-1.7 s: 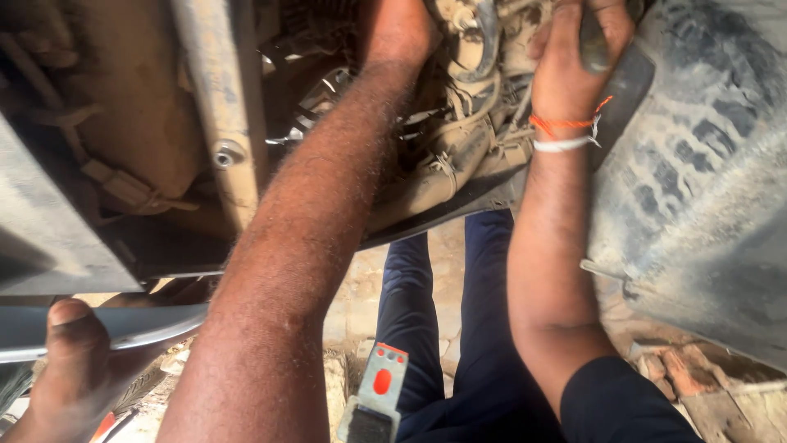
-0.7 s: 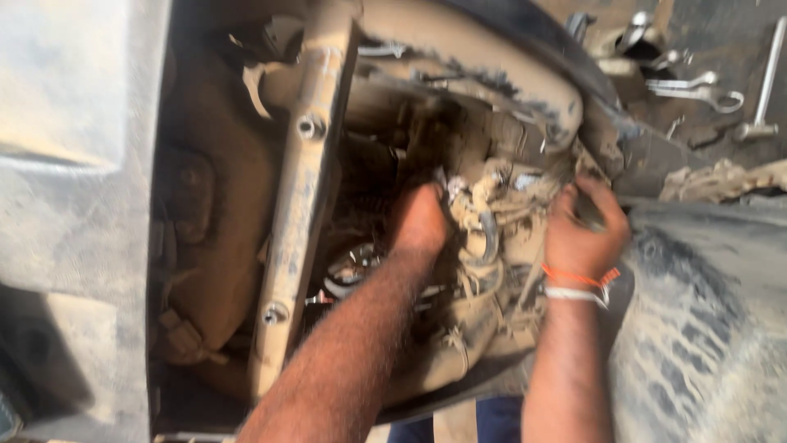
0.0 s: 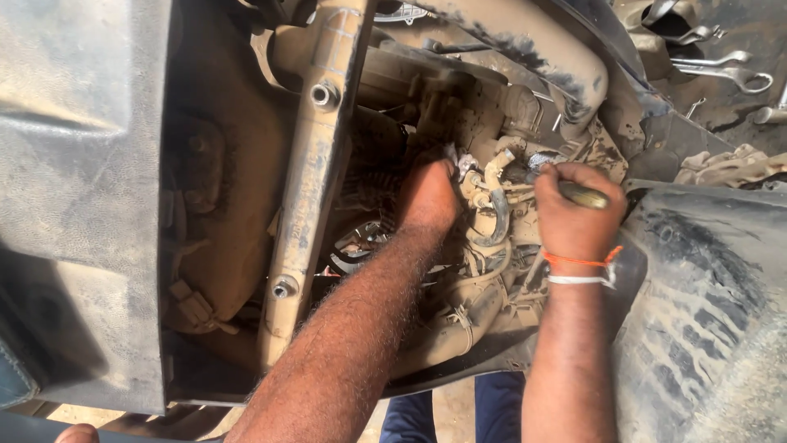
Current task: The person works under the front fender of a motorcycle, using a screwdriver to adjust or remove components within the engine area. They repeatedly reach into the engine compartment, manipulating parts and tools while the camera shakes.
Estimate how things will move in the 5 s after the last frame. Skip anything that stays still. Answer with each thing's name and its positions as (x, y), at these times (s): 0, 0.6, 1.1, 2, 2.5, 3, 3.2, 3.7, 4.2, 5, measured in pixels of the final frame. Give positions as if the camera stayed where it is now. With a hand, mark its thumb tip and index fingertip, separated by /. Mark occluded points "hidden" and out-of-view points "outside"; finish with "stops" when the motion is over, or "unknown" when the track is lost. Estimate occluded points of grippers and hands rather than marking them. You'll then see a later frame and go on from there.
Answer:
small paintbrush with olive-green handle: (563, 187) (567, 189) (550, 259) (534, 295) (545, 276) (543, 272) (555, 256) (558, 258) (547, 249) (537, 329)
left hand: (443, 190)/(454, 163) (445, 173)/(459, 170) (443, 179)/(454, 172) (442, 181)/(451, 165) (443, 186)/(454, 163) (443, 188)/(452, 166) (446, 191)/(454, 174) (439, 190)/(453, 164) (439, 193)/(452, 167) (442, 187)/(451, 164)
right hand: (552, 170)/(556, 172) (550, 175)/(561, 181) (546, 256)/(553, 243) (521, 287)/(520, 272) (529, 269)/(536, 259) (523, 263)/(525, 255) (540, 244)/(542, 235) (552, 242)/(543, 239) (536, 242)/(536, 233) (531, 319)/(527, 314)

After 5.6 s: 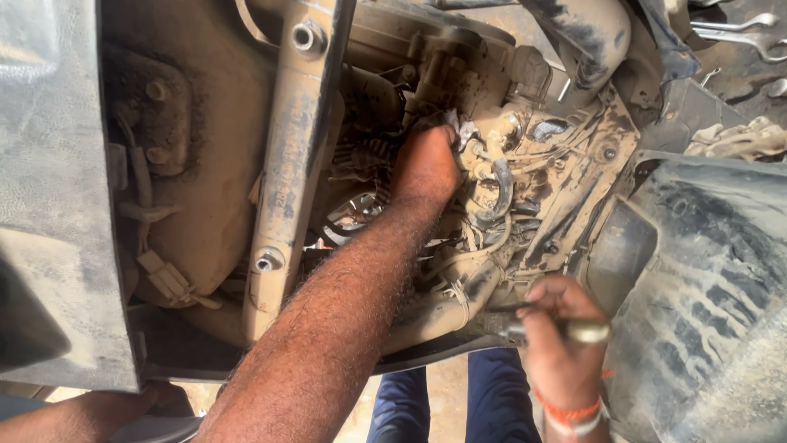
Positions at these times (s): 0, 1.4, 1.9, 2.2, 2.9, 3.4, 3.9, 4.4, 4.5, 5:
small paintbrush with olive-green handle: (539, 327) (528, 298) (525, 355) (520, 327) (513, 297) (490, 249) (478, 257) (454, 237) (466, 243) (460, 241)
left hand: (441, 161)/(453, 136) (450, 128)/(454, 137) (447, 134)/(458, 143) (440, 156)/(453, 129) (438, 158)/(453, 131) (442, 150)/(450, 135) (442, 146)/(450, 146) (440, 140)/(446, 148) (438, 144)/(446, 149) (443, 137)/(449, 142)
right hand: (532, 308)/(530, 297) (520, 299)/(515, 286) (520, 333)/(511, 329) (515, 300)/(505, 287) (499, 274)/(499, 262) (483, 249)/(485, 234) (459, 237)/(462, 218) (442, 241)/(443, 227) (450, 237)/(452, 231) (450, 242)/(449, 228)

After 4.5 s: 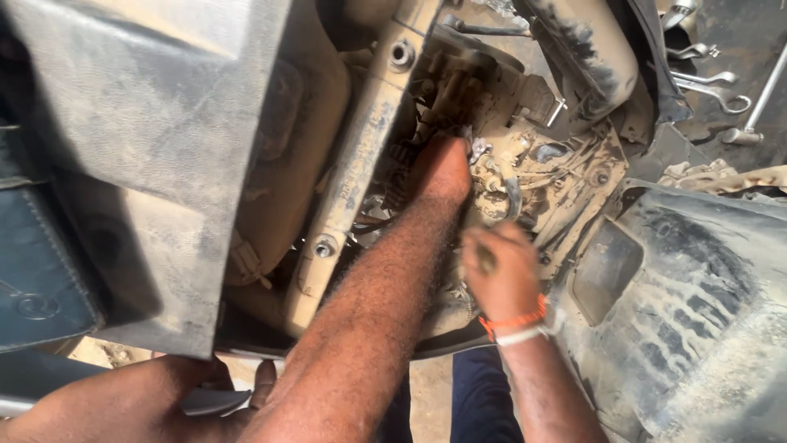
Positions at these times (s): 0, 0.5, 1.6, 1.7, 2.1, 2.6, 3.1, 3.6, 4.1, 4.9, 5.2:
small paintbrush with olive-green handle: (480, 244) (478, 241) (562, 121) (568, 127) (545, 135) (529, 141) (519, 140) (524, 138) (523, 133) (517, 129) (521, 121)
left hand: (455, 153)/(460, 158) (461, 147)/(464, 152) (459, 134)/(458, 139) (456, 134)/(456, 139) (460, 144)/(457, 148) (453, 161)/(458, 152) (453, 177)/(461, 153) (455, 182)/(461, 153) (459, 180)/(466, 153) (458, 176)/(466, 149) (462, 172)/(473, 156)
right hand: (465, 237)/(467, 232) (469, 241)/(470, 228) (537, 129)/(531, 129) (551, 125)/(538, 129) (520, 147)/(505, 131) (514, 153)/(494, 139) (512, 166)/(493, 155) (514, 161)/(497, 153) (519, 148)/(502, 153) (507, 145)/(500, 148) (509, 139)/(499, 134)

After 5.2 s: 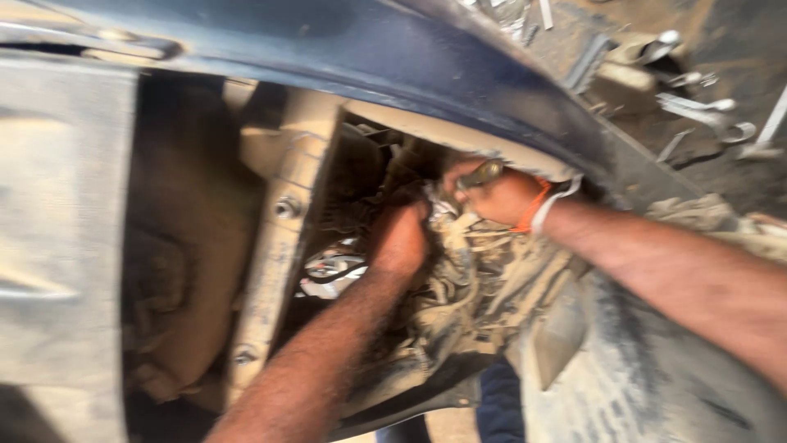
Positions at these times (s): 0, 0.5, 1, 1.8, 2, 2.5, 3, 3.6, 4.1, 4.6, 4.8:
small paintbrush with olive-green handle: (473, 178) (465, 197) (488, 183) (475, 172) (485, 184) (499, 179) (500, 189) (494, 173) (463, 183) (476, 195) (480, 182)
left hand: (413, 230)/(427, 211) (411, 232)/(426, 208) (415, 221)/(421, 221) (418, 213)/(421, 229) (417, 213)/(420, 217) (408, 228)/(421, 213) (412, 229)/(419, 222) (414, 225)/(419, 222) (410, 230)/(413, 223) stops
right hand: (461, 196)/(451, 191) (471, 200)/(453, 195) (472, 215)/(461, 201) (454, 210)/(456, 200) (461, 201)/(458, 185) (477, 228)/(473, 202) (476, 227)/(464, 216) (468, 203)/(462, 193) (461, 175)/(447, 168) (462, 155)/(464, 144) (447, 191)/(445, 181)

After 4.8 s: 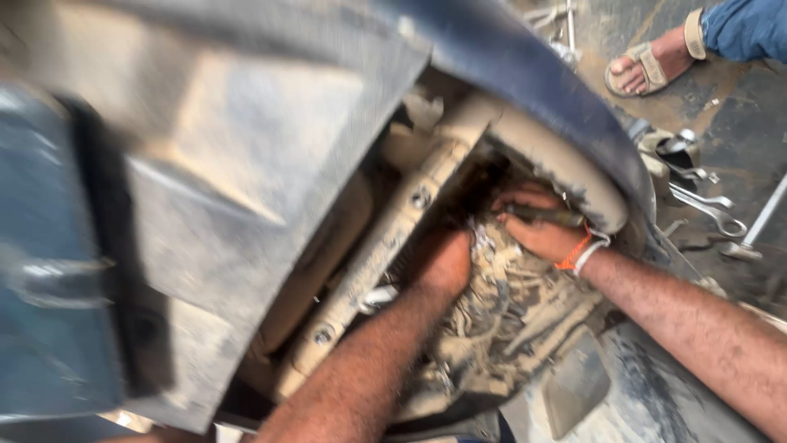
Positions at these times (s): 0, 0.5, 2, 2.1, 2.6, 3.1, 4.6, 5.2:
small paintbrush with olive-green handle: (534, 214) (506, 202) (534, 211) (539, 196) (510, 236) (503, 208) (520, 228) (514, 220)
left hand: (456, 244)/(456, 248) (458, 248)/(463, 248) (457, 237)/(458, 239) (456, 239)/(458, 240) (462, 239)/(464, 237) (453, 248)/(459, 241) (460, 229)/(459, 238) (447, 255)/(459, 228)
right hand: (501, 217)/(499, 208) (499, 221)/(491, 213) (506, 203)/(499, 194) (505, 190)/(503, 179) (492, 238)/(479, 220) (506, 239)/(489, 224) (518, 250)/(518, 231) (527, 236)/(521, 224)

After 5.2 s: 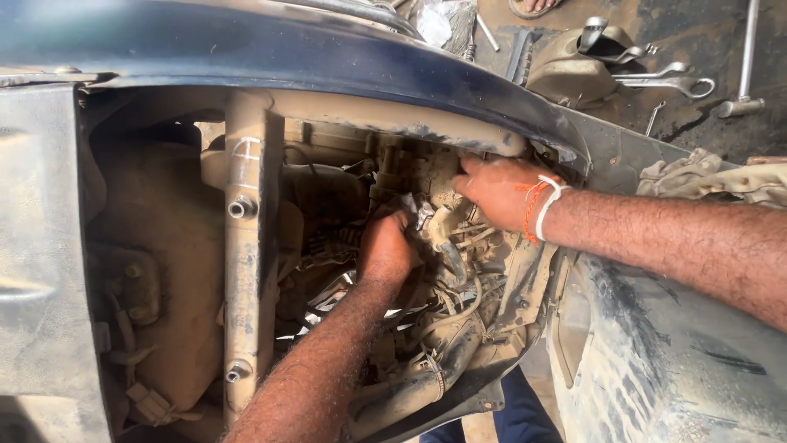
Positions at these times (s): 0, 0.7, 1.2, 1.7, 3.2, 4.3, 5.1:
small paintbrush with olive-green handle: (463, 186) (455, 180) (462, 157) (465, 187) (463, 212) (436, 188) (430, 164)
left hand: (403, 248)/(409, 217) (401, 250)/(410, 219) (406, 246)/(410, 217) (410, 243)/(416, 224) (401, 229)/(411, 224) stops
right hand: (472, 196)/(463, 187) (468, 207)/(475, 200) (504, 199)/(485, 186) (440, 205)/(433, 192) (483, 210)/(440, 201) (439, 204)/(422, 178) (430, 180)/(419, 156)

